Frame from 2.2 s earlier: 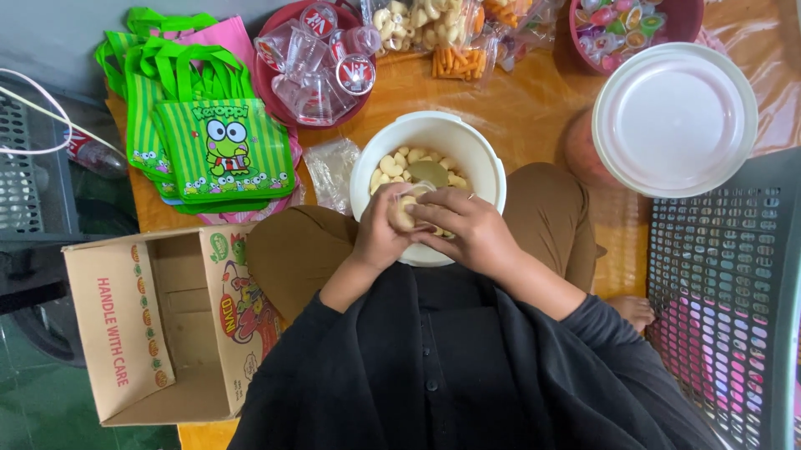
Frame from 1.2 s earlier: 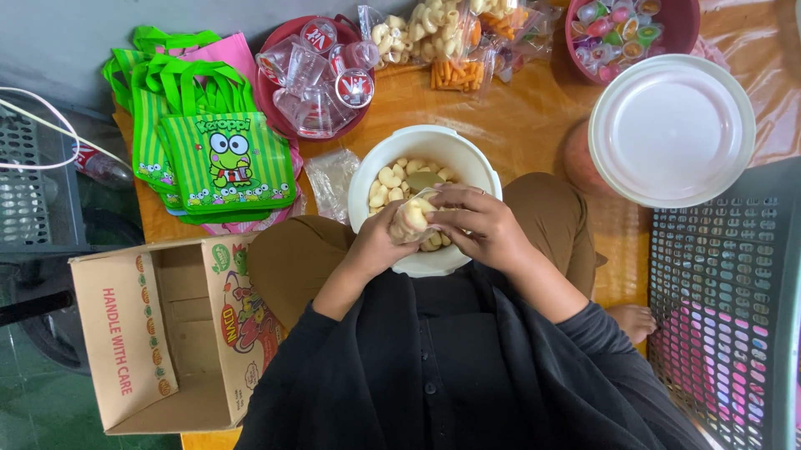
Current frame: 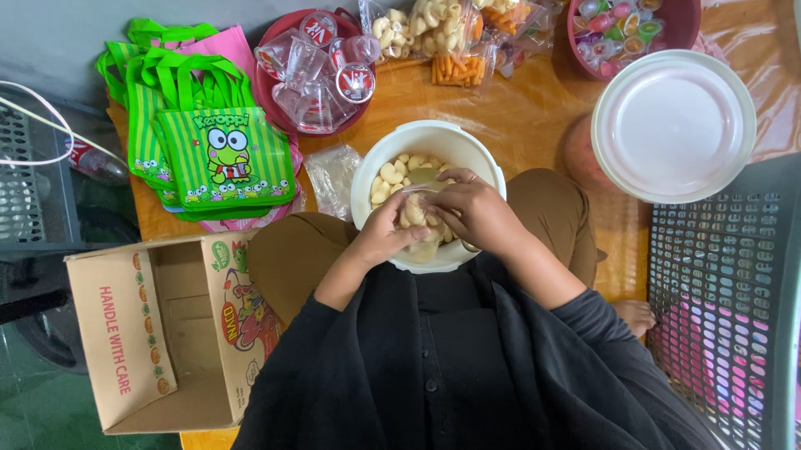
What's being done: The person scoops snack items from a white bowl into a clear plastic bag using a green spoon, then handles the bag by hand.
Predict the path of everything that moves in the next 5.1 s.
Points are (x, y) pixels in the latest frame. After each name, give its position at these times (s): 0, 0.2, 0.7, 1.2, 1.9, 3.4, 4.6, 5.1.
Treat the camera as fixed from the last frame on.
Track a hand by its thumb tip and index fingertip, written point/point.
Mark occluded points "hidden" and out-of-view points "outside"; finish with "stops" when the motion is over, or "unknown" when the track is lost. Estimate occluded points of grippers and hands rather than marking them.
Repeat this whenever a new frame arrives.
clear plastic snack bag: (419, 222) (420, 224) (419, 219) (421, 216) (421, 213) (422, 217) (417, 232) outside
left hand: (434, 237)/(422, 187) (418, 219)/(420, 193) (432, 233)/(423, 188) (428, 233)/(421, 199) (414, 206)/(417, 195) (418, 207)/(417, 203) (389, 223)/(393, 222) (314, 206)/(311, 183)
right hand: (435, 208)/(432, 204) (440, 200)/(433, 198) (439, 207)/(437, 198) (430, 212)/(430, 191) (446, 205)/(447, 196) (428, 209)/(429, 205) (454, 223)/(464, 221) (517, 42)/(494, 38)

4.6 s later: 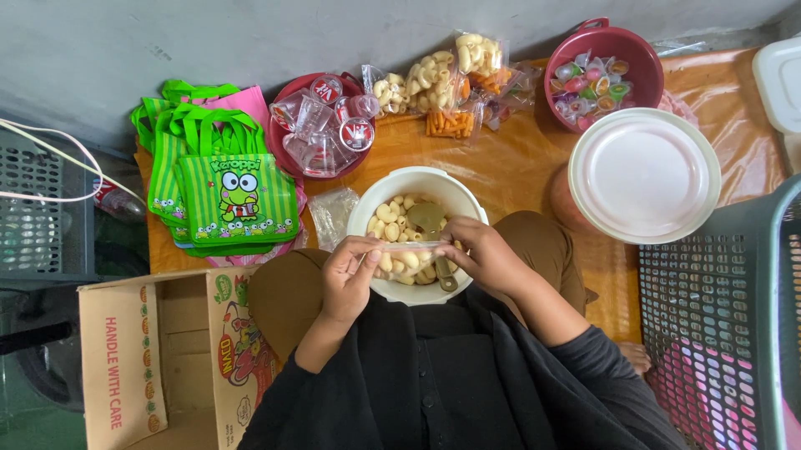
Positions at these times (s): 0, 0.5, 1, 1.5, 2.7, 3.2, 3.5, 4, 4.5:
clear plastic snack bag: (404, 259) (411, 64) (405, 75) stops
clear plastic snack bag: hidden hidden hidden hidden (318, 197) (366, 258) (376, 239) (378, 230) (384, 232)
left hand: (379, 251)/(382, 250) (311, 237)/(310, 217) (350, 224)/(329, 211) (334, 215)/(332, 218) (316, 227)/(298, 219) (345, 247)/(332, 245) (350, 241)/(333, 238) (348, 238)/(327, 235) (353, 242)/(340, 237)
right hand: (437, 251)/(447, 250) (486, 103)/(469, 101) (443, 255)/(442, 248) (441, 243)/(445, 242) (405, 258)/(411, 211) (383, 268)/(395, 264) (397, 243)/(407, 219) (416, 233)/(427, 227) (419, 227)/(431, 231)

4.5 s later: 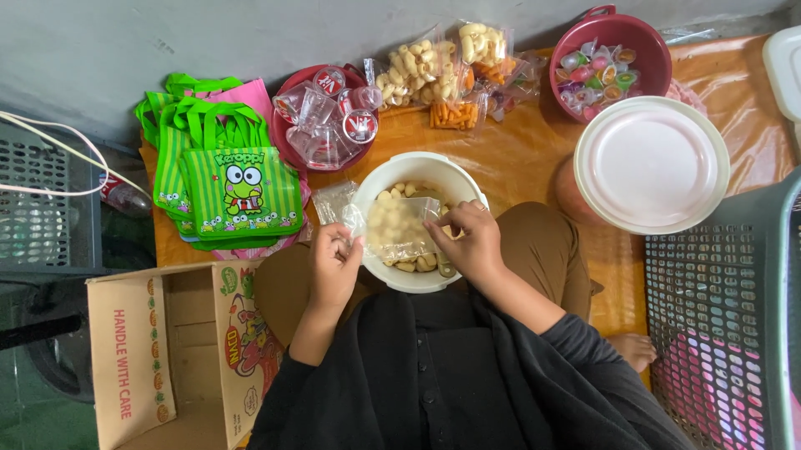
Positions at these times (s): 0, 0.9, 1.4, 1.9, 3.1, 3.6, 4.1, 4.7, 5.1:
clear plastic snack bag: (392, 229) (397, 260) (402, 291) (364, 284) (373, 233) (375, 231) (368, 228) (376, 230) (378, 232)
green spoon: (442, 254) (442, 254) (442, 254) (442, 254) (437, 225) (456, 245) (431, 252) (469, 223) (473, 207)
left hand: (361, 239)/(347, 235) (412, 275)/(399, 220) (417, 328)/(420, 260) (385, 303)/(373, 257) (397, 247)/(369, 204) (400, 241)/(368, 201) (390, 239)/(357, 199) (400, 240)/(367, 203) (403, 242)/(368, 208)
right hand: (428, 224)/(440, 227) (421, 246)/(416, 244) (412, 316)/(407, 297) (444, 261)/(426, 250) (438, 229)/(439, 224) (506, 219)/(491, 223) (464, 238)/(455, 239) (529, 214)/(518, 216) (542, 209)/(531, 209)

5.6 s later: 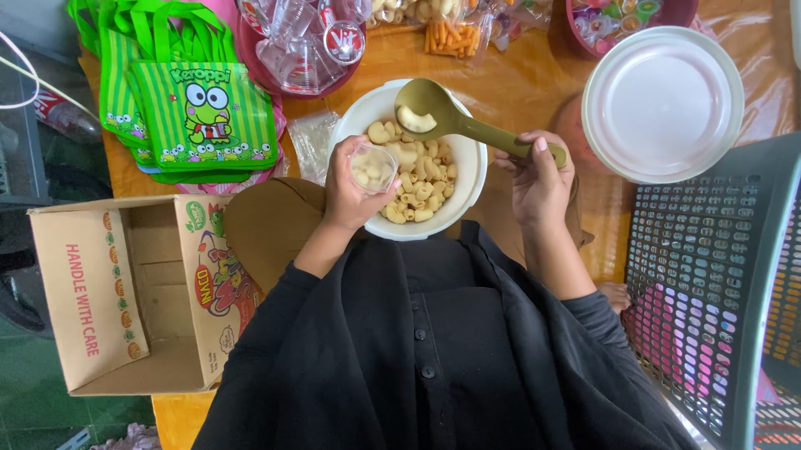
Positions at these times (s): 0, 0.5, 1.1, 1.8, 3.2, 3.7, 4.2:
green spoon: (466, 125) (463, 146) (439, 179) (432, 198) (425, 200) (437, 199) (466, 161)
left hand: (400, 181)/(363, 137) (382, 171)/(351, 137) (386, 174)/(363, 140) (387, 176)/(358, 140) (387, 178)/(363, 145) (392, 179)/(363, 145) (407, 188)/(377, 140)
right hand: (544, 143)/(532, 142) (504, 172)/(508, 163) (468, 190)/(464, 187) (473, 184)/(469, 185) (458, 196)/(458, 193) (485, 172)/(478, 176) (544, 190)/(535, 185)

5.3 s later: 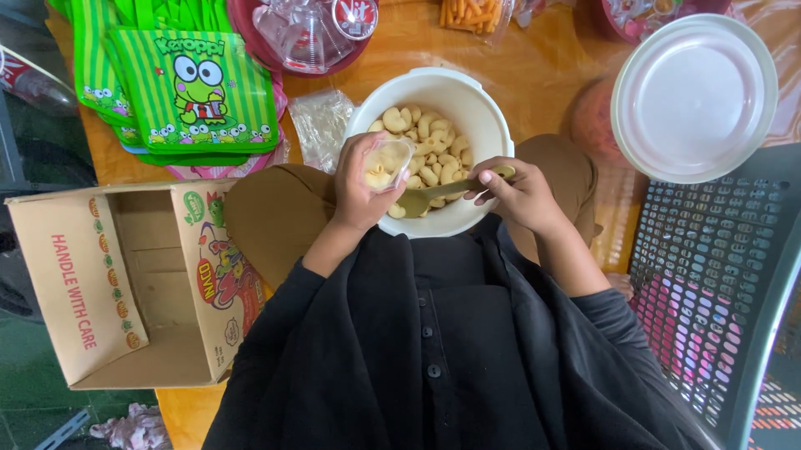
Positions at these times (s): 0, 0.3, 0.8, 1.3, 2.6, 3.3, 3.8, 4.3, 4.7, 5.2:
green spoon: (448, 190) (469, 190) (480, 162) (445, 197) (464, 185) (443, 192) (499, 150) (491, 161) (442, 206) (472, 182)
right hand: (483, 173)/(472, 175) (540, 149)/(522, 158) (549, 231)/(534, 205) (461, 207)/(457, 199) (489, 191)/(490, 188) (471, 180)/(465, 181) (599, 145)/(579, 146) (533, 197)/(530, 179) (451, 213)/(446, 206) (553, 145)/(542, 152)

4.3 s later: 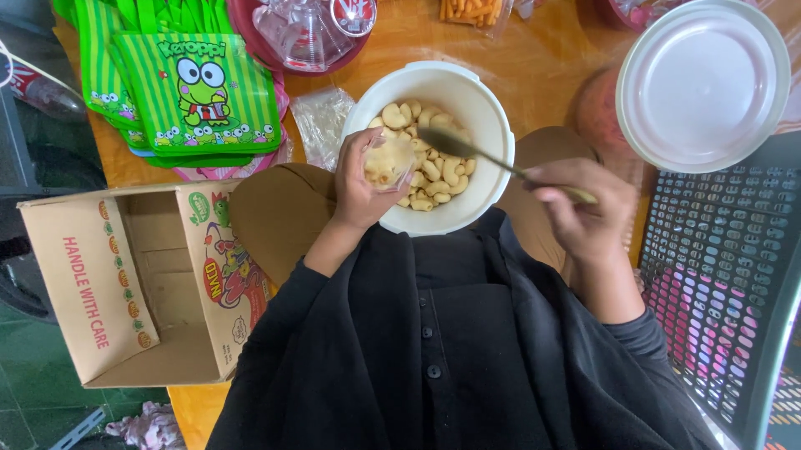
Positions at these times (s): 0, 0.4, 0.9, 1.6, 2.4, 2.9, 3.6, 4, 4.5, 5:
green spoon: (488, 159) (442, 205) (474, 179) (485, 155) (445, 194) (489, 165) (470, 160) (471, 146) (423, 125) (458, 172)
left hand: (414, 174)/(382, 130) (413, 176)/(382, 132) (409, 171)/(380, 131) (400, 165)/(381, 134) (412, 176)/(374, 128) (413, 176)/(375, 129) (417, 178)/(382, 134) (386, 156)/(394, 142) (411, 183)/(366, 128) (410, 177)/(371, 126)
right hand: (530, 195)/(528, 176) (451, 212)/(446, 204) (555, 140)/(544, 148) (530, 183)/(528, 165) (465, 194)/(464, 187) (572, 130)/(554, 137) (553, 206)/(535, 188) (495, 168)/(493, 161) (412, 123)/(419, 128) (460, 187)/(462, 184)

